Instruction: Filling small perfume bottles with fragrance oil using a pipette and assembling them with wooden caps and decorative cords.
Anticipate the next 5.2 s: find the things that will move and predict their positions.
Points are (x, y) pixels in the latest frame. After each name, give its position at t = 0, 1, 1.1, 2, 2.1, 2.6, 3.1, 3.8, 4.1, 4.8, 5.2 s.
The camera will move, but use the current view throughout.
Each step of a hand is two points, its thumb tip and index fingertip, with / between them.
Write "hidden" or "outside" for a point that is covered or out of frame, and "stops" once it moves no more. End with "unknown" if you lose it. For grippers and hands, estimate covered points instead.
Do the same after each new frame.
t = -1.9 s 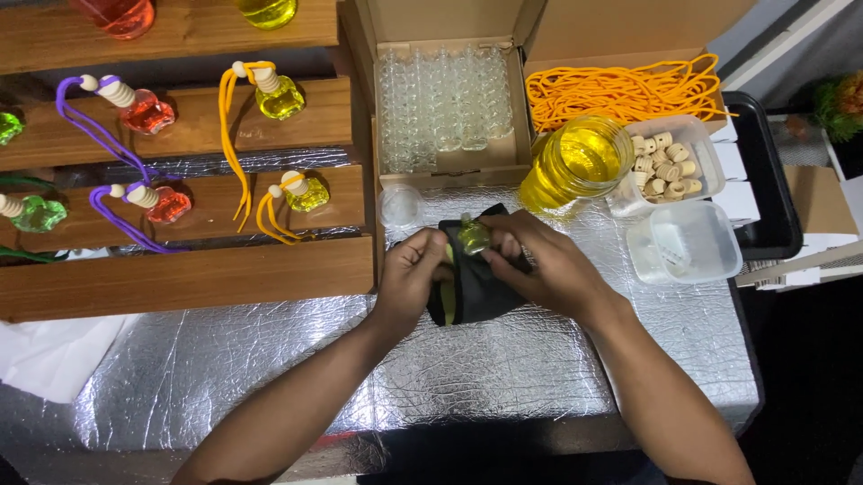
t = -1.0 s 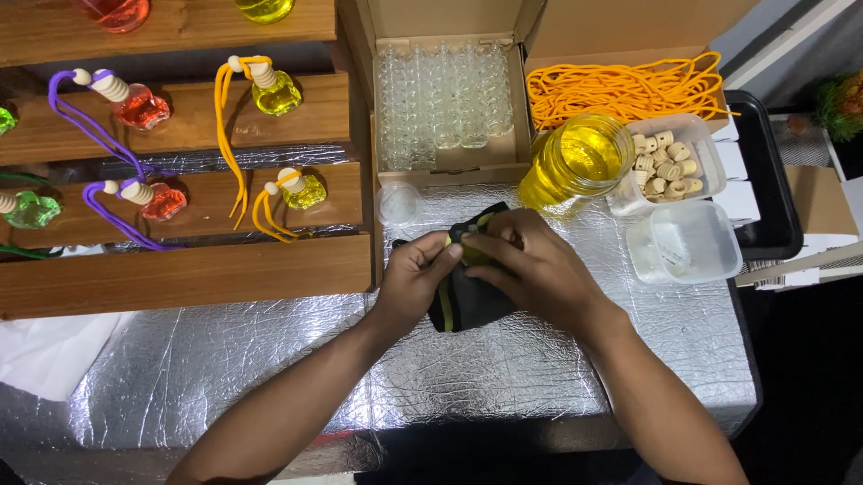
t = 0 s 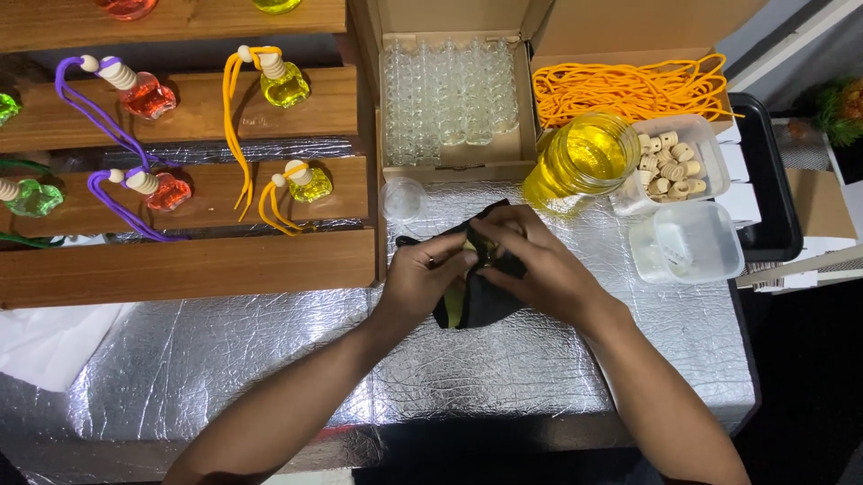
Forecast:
left hand: (477, 255)/(480, 234) (470, 254)/(479, 238) (471, 252)/(479, 233) (454, 243)/(477, 244) (466, 255)/(488, 246) (472, 252)/(464, 267) (456, 242)/(454, 249) (453, 243)/(452, 240) (452, 236)/(453, 236) (481, 268)/(469, 238) (469, 248)/(465, 229)
right hand: (483, 275)/(471, 224) (478, 269)/(460, 238) (487, 264)/(466, 238) (477, 272)/(471, 227) (480, 272)/(472, 228) (483, 279)/(461, 241) (467, 273)/(469, 208) (466, 272)/(469, 215) (468, 264)/(484, 213) (471, 275)/(467, 239) (469, 267)/(467, 223)

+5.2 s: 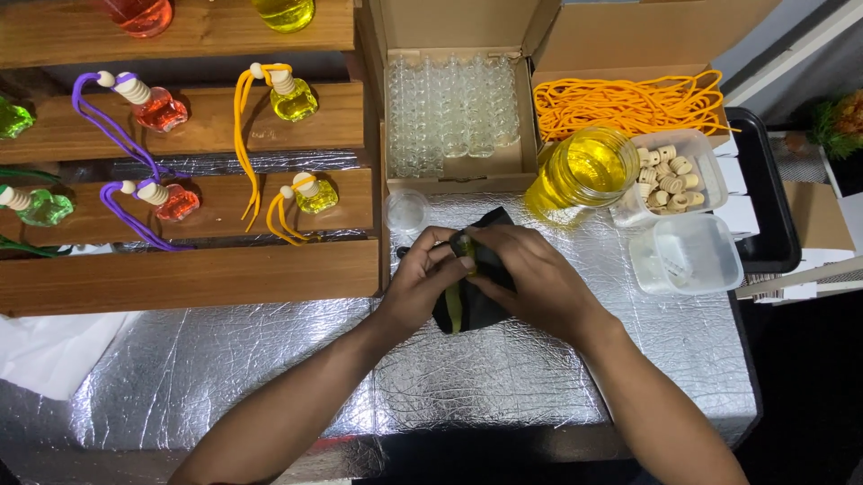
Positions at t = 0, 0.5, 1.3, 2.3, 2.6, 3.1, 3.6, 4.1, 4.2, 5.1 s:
black cloth with green underside: (471, 296) (472, 298) (473, 290) (476, 293) (483, 286) (482, 274) (445, 323) (272, 400) (271, 393) (246, 345)
small uncapped bottle of yellow oil: (471, 252) (475, 257) (474, 253) (483, 261) (500, 242) (507, 236) (513, 231) (493, 238) stops
left hand: (473, 257)/(469, 238) (477, 271)/(471, 242) (450, 241)/(474, 231) (469, 258)/(465, 261) (448, 248)/(464, 231) (490, 309)/(494, 302) (434, 380)/(455, 377) (258, 460)/(265, 442) (267, 461)/(254, 432) (486, 242)/(473, 234)
right hand: (472, 276)/(470, 233) (470, 276)/(465, 232) (472, 271)/(466, 225) (475, 284)/(471, 235) (487, 263)/(497, 213) (498, 256)/(511, 210) (502, 257)/(523, 209) (486, 264)/(494, 217) (486, 264)/(493, 218) (482, 256)/(490, 216)

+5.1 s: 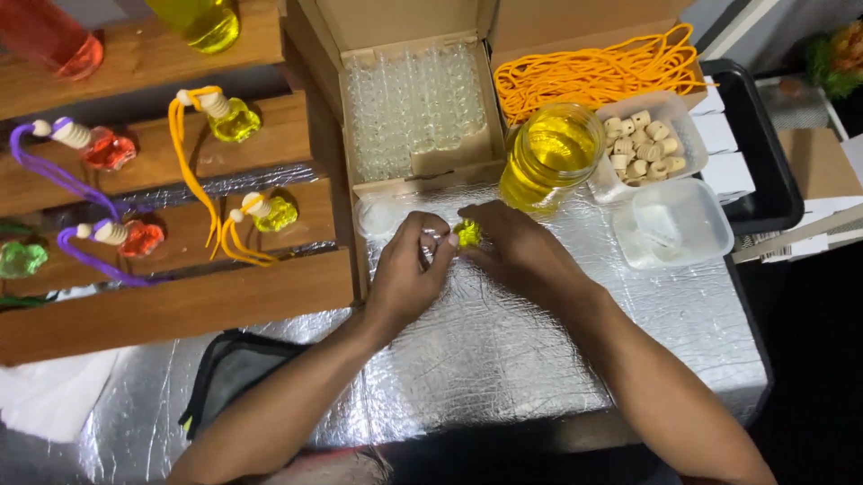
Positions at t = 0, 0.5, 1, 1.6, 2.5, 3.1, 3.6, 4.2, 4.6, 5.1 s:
left hand: (455, 238)/(443, 230) (440, 238)/(448, 224) (440, 246)/(447, 222) (445, 249)/(447, 212) (439, 250)/(448, 214) (441, 253)/(450, 254) (453, 283)/(463, 286) (512, 303)/(514, 295) (502, 306)/(507, 303) (503, 305)/(505, 309)
right hand: (456, 252)/(459, 210) (456, 261)/(448, 218) (451, 261)/(442, 211) (470, 227)/(472, 199) (466, 232)/(465, 207) (484, 218)/(470, 196) (581, 188)/(555, 176) (659, 143)/(657, 134) (623, 158)/(629, 145) (657, 167)/(643, 134)

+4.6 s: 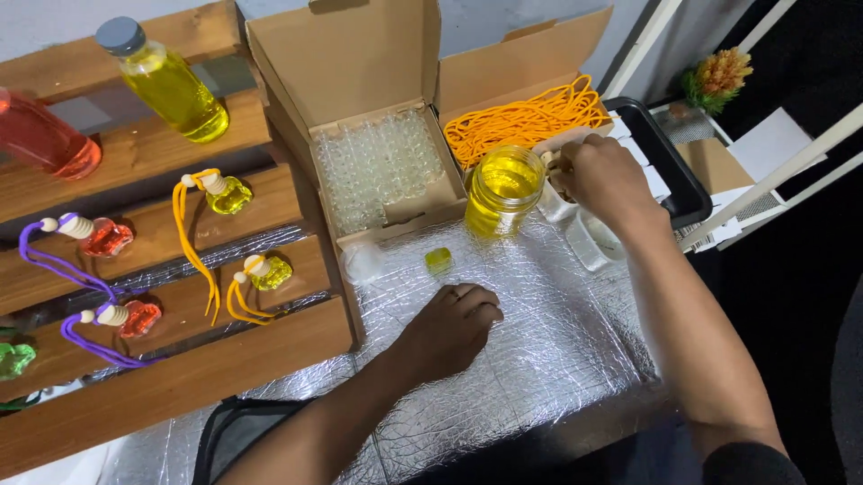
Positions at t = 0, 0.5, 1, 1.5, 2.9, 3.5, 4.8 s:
wooden bottle cap: hidden hidden (543, 286) (491, 303) (492, 307) (486, 294) (461, 300)
single orange cord: hidden hidden hidden hidden hidden (516, 287) (506, 315)
left hand: (488, 323)/(492, 320) (489, 322)/(491, 325) (500, 314)/(506, 287) (498, 310)/(504, 291) (495, 316)/(505, 303) (487, 300)/(491, 284) (473, 311)/(464, 289)
right hand: (561, 181)/(564, 170) (588, 183)/(572, 159) (542, 290)/(542, 267) (536, 252)/(529, 242) (553, 139)/(560, 141) (539, 299)/(536, 295) (517, 313)/(513, 288)

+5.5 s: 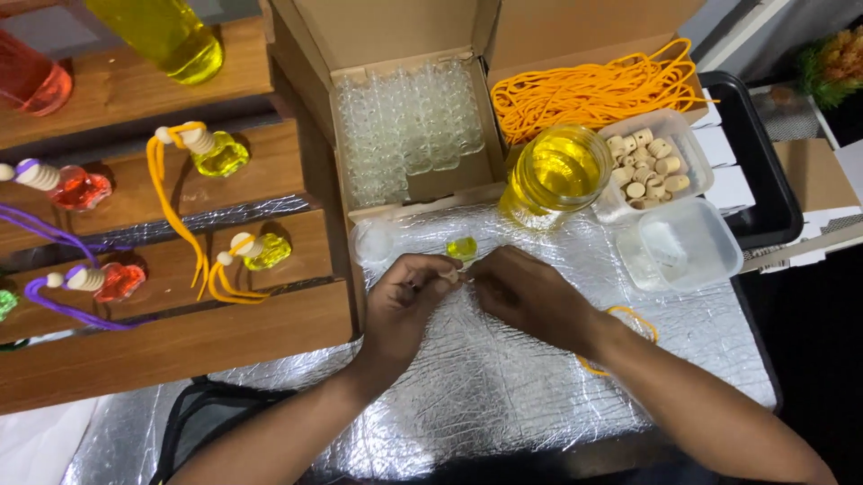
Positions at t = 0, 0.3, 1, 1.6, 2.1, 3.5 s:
wooden bottle cap: (449, 276) (454, 274) (454, 279) (459, 280) (464, 284) (469, 289)
single orange cord: (616, 318) (600, 364) (596, 388) (592, 384) (589, 380) (573, 367)
left hand: (447, 280)/(447, 266) (452, 280)/(454, 266) (456, 286)/(455, 268) (461, 290)/(464, 269) (469, 296)/(466, 275) (472, 310)/(464, 282)
right hand: (477, 289)/(473, 277) (490, 281)/(481, 264) (499, 288)/(493, 274) (486, 291)/(486, 281) (489, 290)/(493, 285) (485, 289)/(483, 287)

